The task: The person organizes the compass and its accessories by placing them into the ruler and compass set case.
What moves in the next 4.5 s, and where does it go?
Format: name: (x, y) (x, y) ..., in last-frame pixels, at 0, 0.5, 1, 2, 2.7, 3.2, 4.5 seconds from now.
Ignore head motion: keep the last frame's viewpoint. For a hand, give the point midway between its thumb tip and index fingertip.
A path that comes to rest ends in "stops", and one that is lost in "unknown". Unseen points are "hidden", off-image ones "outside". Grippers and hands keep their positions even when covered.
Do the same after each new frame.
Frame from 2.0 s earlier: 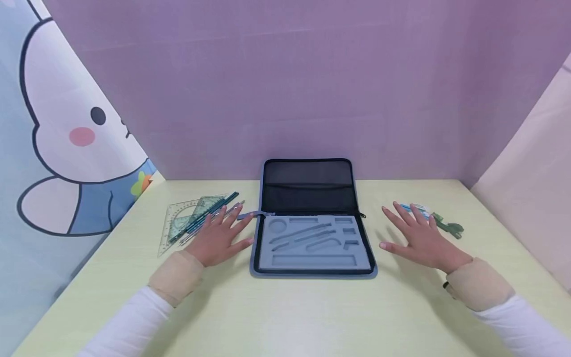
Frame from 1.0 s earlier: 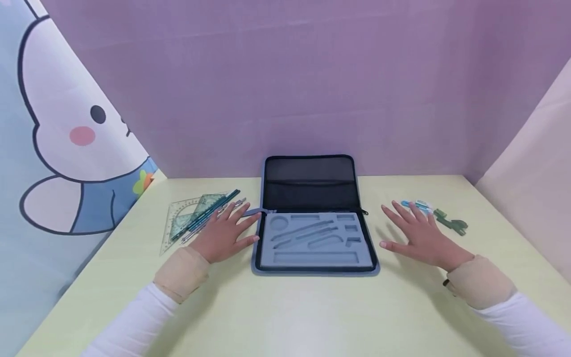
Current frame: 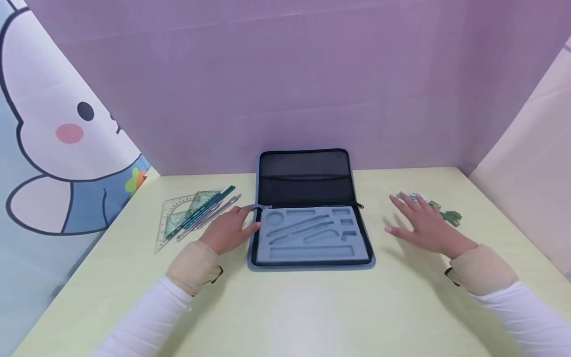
small clear tape roll: hidden (411, 208) (411, 208) (410, 207) (392, 204) (350, 199) (285, 215)
left hand: (253, 216) (254, 221) (254, 225) (254, 229) stops
right hand: (388, 213) (403, 203) (411, 204) (408, 207) (388, 204) (347, 201) (279, 217)

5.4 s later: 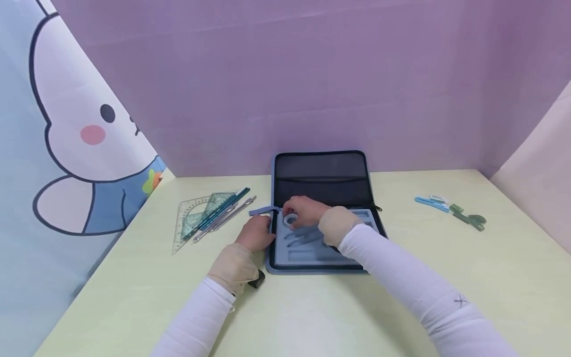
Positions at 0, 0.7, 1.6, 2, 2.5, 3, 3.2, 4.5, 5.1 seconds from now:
right hand: (285, 223) (285, 223) (285, 222) (288, 220) (318, 208) (357, 198) (373, 198) (437, 202) unknown

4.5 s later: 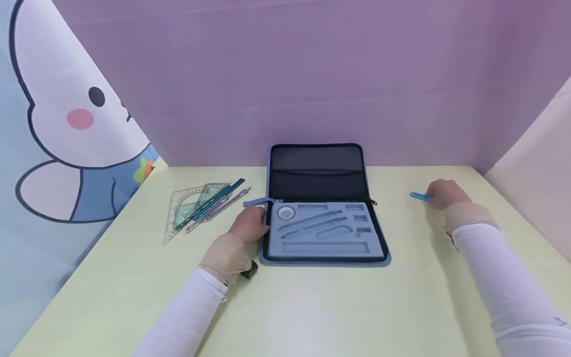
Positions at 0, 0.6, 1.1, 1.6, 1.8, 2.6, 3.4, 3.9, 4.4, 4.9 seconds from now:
blue utility knife: (423, 197) (421, 196) (420, 195) (407, 191) (394, 195) (352, 210) (332, 228) (331, 232) stops

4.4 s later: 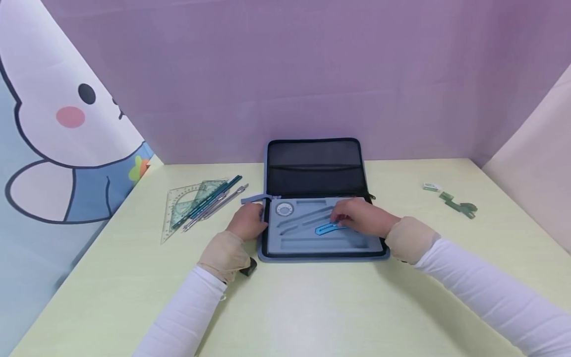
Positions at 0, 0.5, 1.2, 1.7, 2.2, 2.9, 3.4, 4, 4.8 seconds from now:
right hand: (333, 224) (333, 225) (335, 227) (336, 227) (336, 223) (363, 208) (394, 195) (411, 184) (428, 181)

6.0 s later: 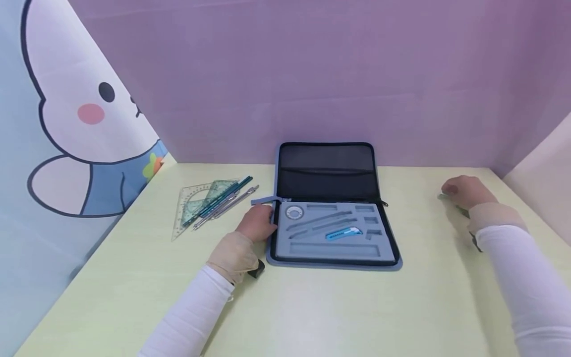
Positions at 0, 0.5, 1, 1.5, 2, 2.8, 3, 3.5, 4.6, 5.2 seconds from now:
white eraser in sleeve: (445, 196) (428, 195) (407, 198) (390, 202) (379, 202) (363, 208) stops
right hand: (445, 192) (426, 193) (405, 197) (389, 201) (377, 203) (361, 208) stops

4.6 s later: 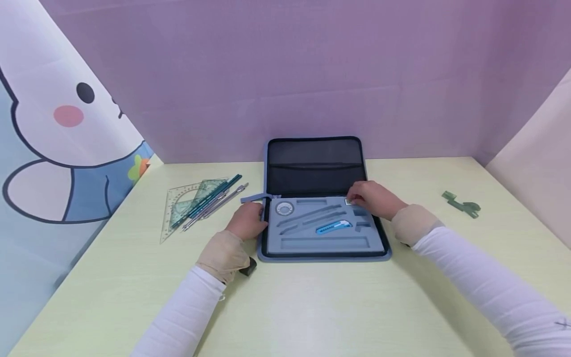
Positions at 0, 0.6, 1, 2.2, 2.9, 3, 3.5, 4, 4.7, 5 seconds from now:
small green pencil sharpener: (449, 195) (449, 195) (449, 195) (449, 195) (445, 194) (442, 194) (409, 193) (384, 195) (367, 203) (361, 206)
right hand: (350, 203) (351, 202) (366, 198) (444, 188) (443, 191) (441, 191) (408, 192) (384, 195) (365, 202) (360, 206)

